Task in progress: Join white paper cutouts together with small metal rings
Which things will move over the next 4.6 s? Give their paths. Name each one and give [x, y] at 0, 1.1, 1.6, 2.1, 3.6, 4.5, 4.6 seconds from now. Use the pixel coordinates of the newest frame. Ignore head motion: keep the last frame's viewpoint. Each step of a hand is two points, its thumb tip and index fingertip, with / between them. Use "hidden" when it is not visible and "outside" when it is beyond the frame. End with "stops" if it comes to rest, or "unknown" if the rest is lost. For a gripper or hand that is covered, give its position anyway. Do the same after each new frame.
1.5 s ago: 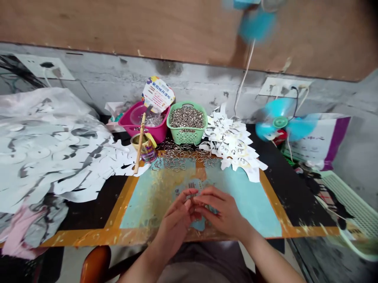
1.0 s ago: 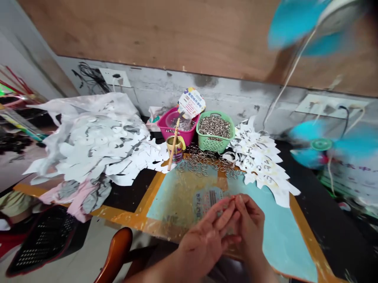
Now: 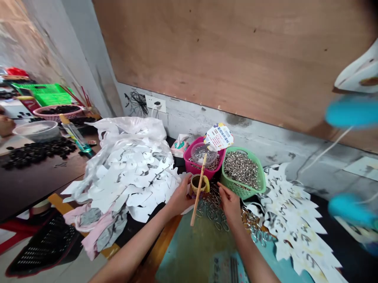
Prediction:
long wooden glue brush: [198, 190] [200, 191] [227, 158] [217, 195] [128, 276] [177, 276] [171, 273]
pink and grey rag: [94, 226] [94, 226] [94, 226] [94, 226] [99, 236] [100, 240] [101, 242]
left hand: [199, 199]/[194, 176] [199, 197]/[194, 180] [199, 200]/[196, 178] [188, 199]/[190, 195] [109, 230]/[105, 235] [75, 222]/[69, 223] unknown
right hand: [219, 188]/[216, 183] [207, 190]/[204, 182] [235, 157]/[231, 155] [221, 193]/[217, 189] [125, 273]/[109, 276] [181, 277]/[171, 270] [178, 272]/[168, 267]

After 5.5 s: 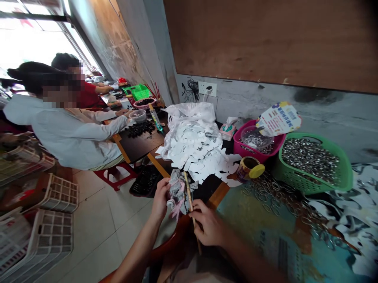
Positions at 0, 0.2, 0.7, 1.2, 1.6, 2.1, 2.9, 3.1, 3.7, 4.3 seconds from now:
long wooden glue brush: [192, 210] [195, 210] [192, 202] [192, 209] [194, 209] [196, 212] [210, 214] [197, 211] [195, 212] [219, 245]
pink and grey rag: [180, 194] [181, 194] [181, 196] [184, 204] [183, 205] [183, 201] [183, 196] [180, 195] [184, 197] [184, 200]
left hand: [170, 184]/[171, 181] [173, 185]/[173, 181] [175, 188]/[179, 184] [190, 184]/[188, 180] [189, 182]/[187, 179] [187, 180]/[185, 179] [179, 179]/[180, 181] [172, 181]/[176, 180] [191, 185]/[190, 186] [192, 185]/[192, 184]
right hand: [196, 224]/[187, 219] [198, 213]/[194, 196] [197, 220]/[189, 199] [195, 213]/[191, 209] [197, 215]/[193, 213] [201, 222]/[197, 220] [220, 236]/[214, 223] [202, 220]/[197, 217] [201, 225]/[196, 219] [227, 269]/[220, 262]

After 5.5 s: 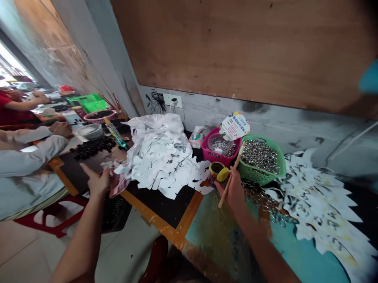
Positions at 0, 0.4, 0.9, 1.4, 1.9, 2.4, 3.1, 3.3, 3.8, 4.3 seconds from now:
long wooden glue brush: [232, 175] [231, 171] [225, 167] [262, 171] [268, 171] [275, 171] [302, 255] [300, 259] [290, 258] [289, 271]
notched white paper cutout: hidden hidden hidden hidden hidden hidden [231, 232] [222, 233] [220, 244] [219, 242]
left hand: [111, 167]/[91, 163] [185, 177]/[174, 159] [219, 179]/[206, 158] [219, 183]/[203, 157] [185, 176]/[189, 173] [183, 170]/[185, 163] [227, 245]/[229, 229] [226, 254]/[222, 229] [214, 215]/[218, 200] [219, 260]/[217, 239]
right hand: [218, 181]/[228, 168] [229, 176]/[223, 166] [228, 172]/[218, 166] [247, 164]/[240, 156] [210, 160]/[216, 170] [264, 163]/[255, 171] [297, 249]/[293, 242] [297, 251]/[289, 246] [280, 246]/[270, 240] [266, 253]/[257, 253]

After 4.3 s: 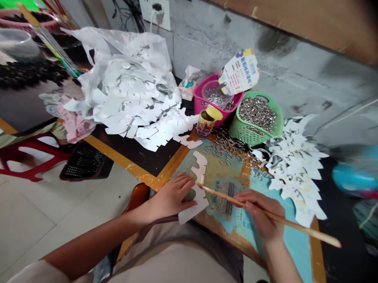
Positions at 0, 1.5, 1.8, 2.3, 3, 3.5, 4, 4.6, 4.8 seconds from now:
long wooden glue brush: [263, 212] [284, 134] [237, 101] [285, 119] [255, 185] [255, 187] [251, 199] [255, 193] [257, 202]
left hand: [197, 203]/[197, 187] [195, 207]/[194, 196] stops
right hand: [244, 198]/[236, 199] [272, 125]/[277, 132] [214, 105]/[221, 112] [265, 107]/[266, 121] [246, 180]/[242, 180] [244, 183]/[241, 186] [249, 199]/[242, 197] [254, 191]/[251, 193] [251, 194]/[249, 198]

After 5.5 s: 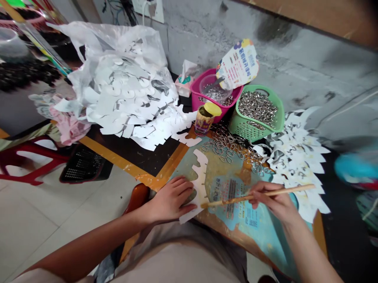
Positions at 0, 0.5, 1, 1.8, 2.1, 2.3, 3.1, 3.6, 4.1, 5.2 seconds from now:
long wooden glue brush: [258, 197] [293, 116] [241, 96] [256, 167] [257, 166] [254, 163] [256, 175] [259, 176] [259, 173] [257, 183]
left hand: [196, 205]/[195, 195] [196, 205]/[195, 196] [197, 206]/[194, 196] [196, 205]/[194, 195] [196, 205]/[194, 195] [196, 204]/[195, 195] [196, 178]/[200, 175] [196, 178]/[201, 174] [196, 178]/[200, 175] [193, 186]/[199, 186]
right hand: [256, 193]/[253, 195] [274, 103]/[270, 117] [216, 98]/[221, 110] [250, 164]/[247, 165] [249, 162]/[248, 166] [248, 159]/[246, 163] [247, 175]/[246, 174] [251, 175]/[250, 173] [249, 173]/[249, 171] [254, 183]/[253, 181]

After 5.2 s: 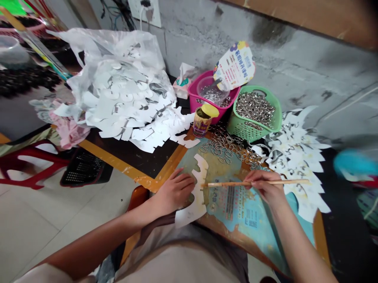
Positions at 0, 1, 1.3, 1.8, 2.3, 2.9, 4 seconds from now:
long wooden glue brush: [255, 183] [257, 191] [252, 197] [250, 210] [252, 223] [262, 224] [367, 160]
notched white paper cutout: [198, 191] [199, 191] [199, 192] [198, 191] [198, 191] [198, 191] [255, 205]
left hand: [191, 188]/[197, 188] [193, 207]/[195, 201] [193, 207]/[195, 201] [196, 227]/[193, 206] [192, 220]/[187, 213] [192, 221]/[186, 213] [299, 245]/[287, 235]
right hand: [252, 183]/[251, 182] [253, 190]/[251, 189] [251, 194]/[249, 194] [249, 212]/[245, 211] [255, 227]/[254, 227] [259, 222]/[255, 213] outside

